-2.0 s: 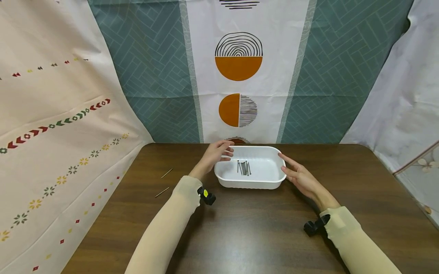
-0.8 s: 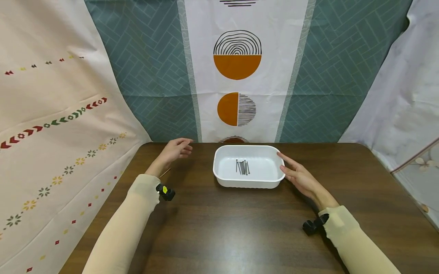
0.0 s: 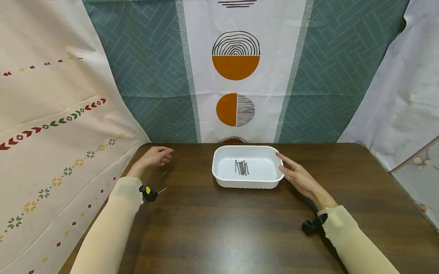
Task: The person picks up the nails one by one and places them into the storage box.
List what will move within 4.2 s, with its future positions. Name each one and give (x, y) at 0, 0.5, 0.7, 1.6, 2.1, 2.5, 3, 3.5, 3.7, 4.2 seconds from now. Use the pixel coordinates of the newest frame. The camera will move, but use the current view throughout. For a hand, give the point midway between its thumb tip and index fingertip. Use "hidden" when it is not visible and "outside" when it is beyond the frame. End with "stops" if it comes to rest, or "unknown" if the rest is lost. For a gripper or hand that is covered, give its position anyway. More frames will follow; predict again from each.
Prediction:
thin metal nail: (163, 174) (163, 174) (163, 174) (167, 170) (171, 168) hidden hidden hidden hidden hidden
left hand: (168, 151) (164, 160) (164, 164) (166, 169) (169, 165) (172, 161) (179, 159) (185, 154) (188, 151) (195, 149)

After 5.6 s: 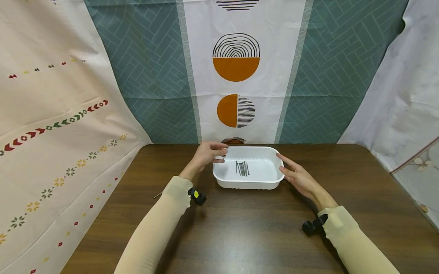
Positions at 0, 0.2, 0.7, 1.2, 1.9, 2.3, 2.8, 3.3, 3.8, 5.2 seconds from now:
thin metal nail: (225, 154) (227, 154) (235, 157) (240, 159) (244, 161) (247, 163) (249, 167) stops
left hand: (225, 151) (228, 150) (236, 152) (240, 155) (243, 157) (248, 159) (249, 163) (248, 164) (248, 166) (211, 148)

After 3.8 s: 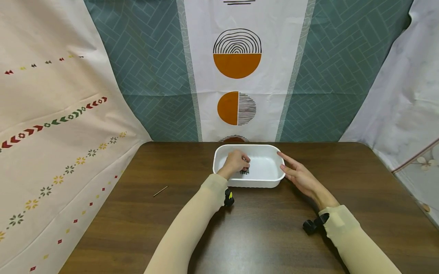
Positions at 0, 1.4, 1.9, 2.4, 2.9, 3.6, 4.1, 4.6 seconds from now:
left hand: (248, 164) (212, 147) (188, 158) (171, 168) (164, 177) (161, 187) stops

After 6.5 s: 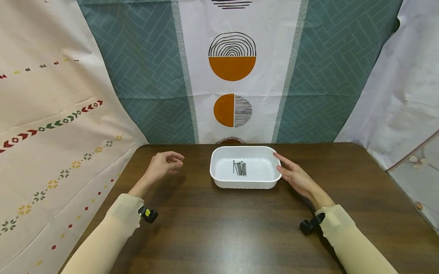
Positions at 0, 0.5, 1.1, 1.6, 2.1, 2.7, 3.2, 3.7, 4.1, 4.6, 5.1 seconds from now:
thin metal nail: hidden hidden hidden hidden (220, 155) (232, 155) (241, 156) (247, 159) (248, 164) (248, 167) hidden
left hand: (180, 162) (186, 160) (197, 159) (207, 155) (219, 153) (232, 151) (240, 153) (247, 153) (247, 160) (247, 162) unknown

